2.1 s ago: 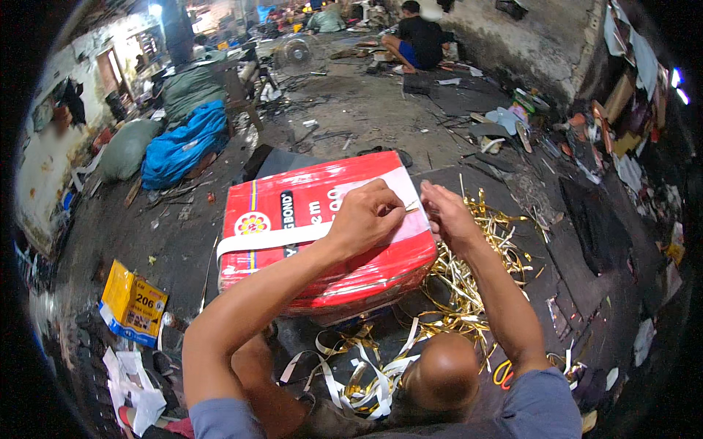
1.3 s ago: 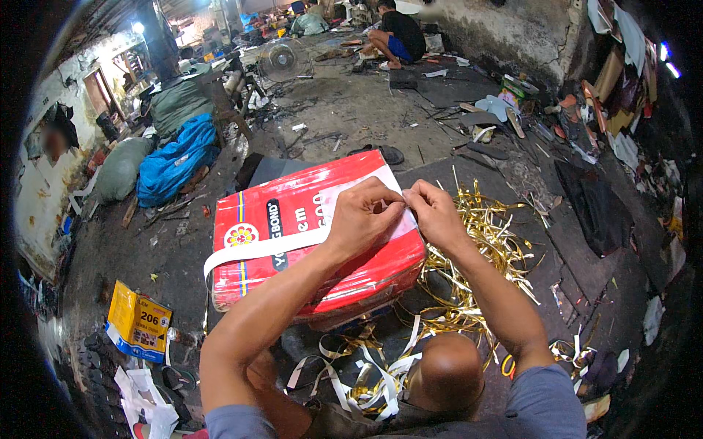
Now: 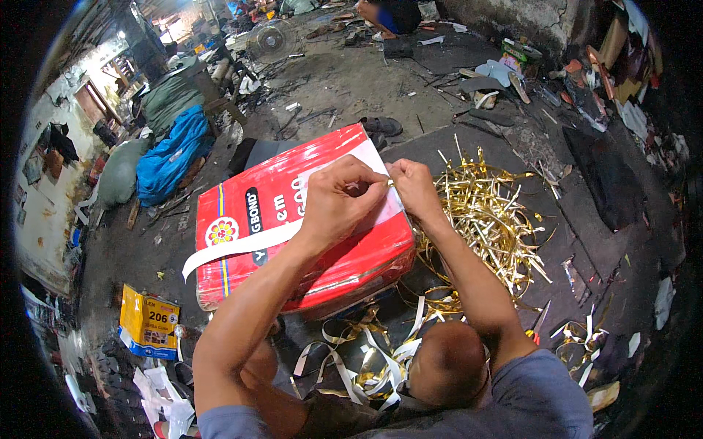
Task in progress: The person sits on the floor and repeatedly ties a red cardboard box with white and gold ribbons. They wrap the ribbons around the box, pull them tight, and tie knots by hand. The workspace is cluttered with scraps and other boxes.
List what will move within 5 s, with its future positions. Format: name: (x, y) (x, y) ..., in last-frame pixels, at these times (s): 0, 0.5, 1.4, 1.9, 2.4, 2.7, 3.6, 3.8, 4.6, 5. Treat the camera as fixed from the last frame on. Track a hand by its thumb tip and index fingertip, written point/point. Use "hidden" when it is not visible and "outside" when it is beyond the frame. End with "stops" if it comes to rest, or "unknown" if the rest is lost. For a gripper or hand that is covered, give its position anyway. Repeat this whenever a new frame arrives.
white and gold ribbon strip: (288, 232) (286, 227) (380, 203) (398, 219) (441, 243) hidden hidden hidden hidden hidden
white and gold ribbon strip: hidden hidden hidden hidden hidden hidden (376, 327) (361, 330) (352, 298) (372, 326)
left hand: (379, 185)/(380, 184) (377, 183)/(379, 181) (371, 185)/(373, 183) (368, 194)/(380, 183) (362, 201)/(373, 188) (388, 239)/(405, 213) (355, 337)/(357, 332) (351, 343)/(342, 321) (345, 318)/(348, 315) (371, 354)/(371, 361)
right hand: (384, 164)/(387, 178) (394, 204)/(396, 214) (411, 257)/(413, 258) (429, 258)/(435, 256) (443, 257)/(448, 256) (448, 258)/(450, 259) (409, 334)/(398, 315) (394, 324)/(396, 311) (380, 332)/(375, 325) (388, 342)/(390, 336)

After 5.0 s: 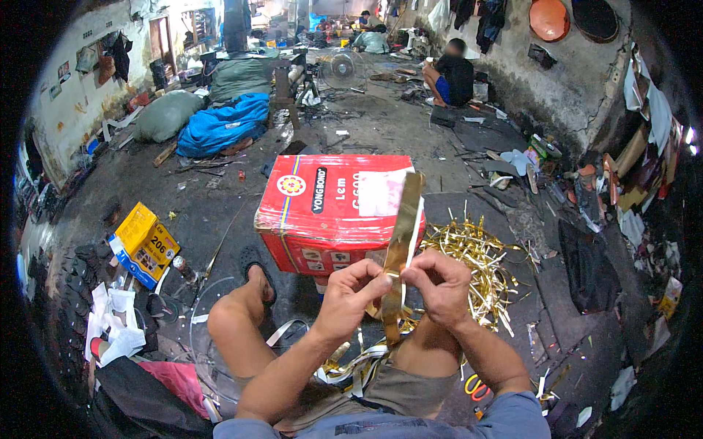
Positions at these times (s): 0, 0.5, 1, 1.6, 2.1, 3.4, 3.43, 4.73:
white and gold ribbon strip: (397, 258) (334, 255) (252, 195) (254, 216) hidden (340, 254) (343, 249) (446, 222)
folded gray fabric sheet: (315, 153) (315, 153) (315, 153) (332, 169) (434, 135) (535, 218) stops
left hand: (390, 278)/(386, 286) (327, 285)/(325, 282) (260, 206)/(237, 208) (258, 238)/(254, 241) (297, 204)/(290, 208) (326, 266)/(323, 259) (330, 266)/(326, 259) (407, 286)/(392, 246)
right hand: (402, 273)/(404, 271) (445, 243)/(447, 233) (396, 200)/(398, 207) (327, 177)/(326, 178) (490, 109)/(496, 114) (345, 289)/(349, 283) (347, 289)/(351, 284) (460, 219)/(449, 224)

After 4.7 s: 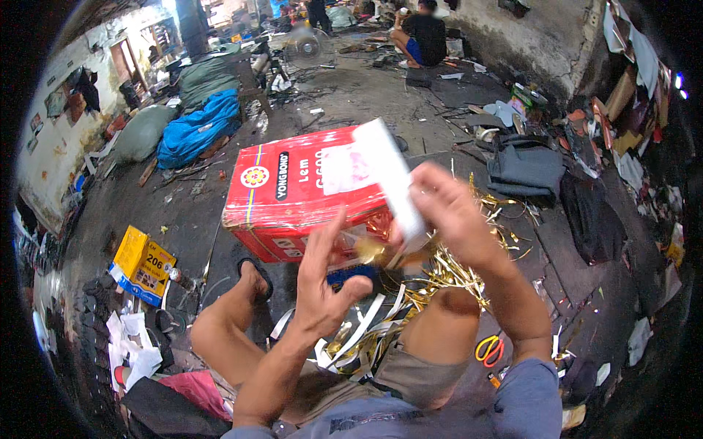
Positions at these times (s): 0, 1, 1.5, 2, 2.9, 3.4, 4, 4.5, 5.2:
white and gold ribbon strip: (395, 192) (271, 186) (281, 192) (282, 185) (257, 183) (281, 189) (292, 192) (287, 193) (379, 193)
left hand: (369, 269)/(348, 226) (178, 179)/(180, 179) (359, 175)/(357, 157) (355, 179)/(356, 174) (342, 171)/(341, 172) (364, 170)/(362, 171) (374, 167)/(372, 171) (373, 170)/(372, 170) (368, 169)/(368, 169)
right hand: (412, 186)/(401, 193) (378, 181)/(381, 185) (362, 172)/(367, 160) (365, 180)/(371, 176) (354, 165)/(362, 157) (372, 161)/(379, 171) (375, 137)/(390, 150) (384, 166)/(384, 179) (390, 243)/(392, 246)

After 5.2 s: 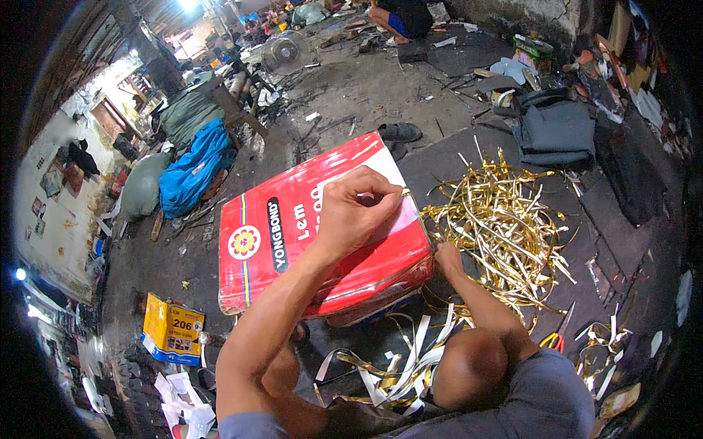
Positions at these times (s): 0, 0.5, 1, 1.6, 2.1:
white and gold ribbon strip: (413, 204) (423, 228) (434, 232) (476, 251) hidden
left hand: (396, 194)/(396, 193) (395, 196)/(398, 193) (393, 207)/(406, 191) (467, 293)/(469, 281) (417, 355)/(411, 352)
right hand: (435, 251)/(437, 253) (455, 263)/(459, 261) (467, 261)/(469, 264) (510, 240)/(509, 245) (558, 240)/(556, 239)

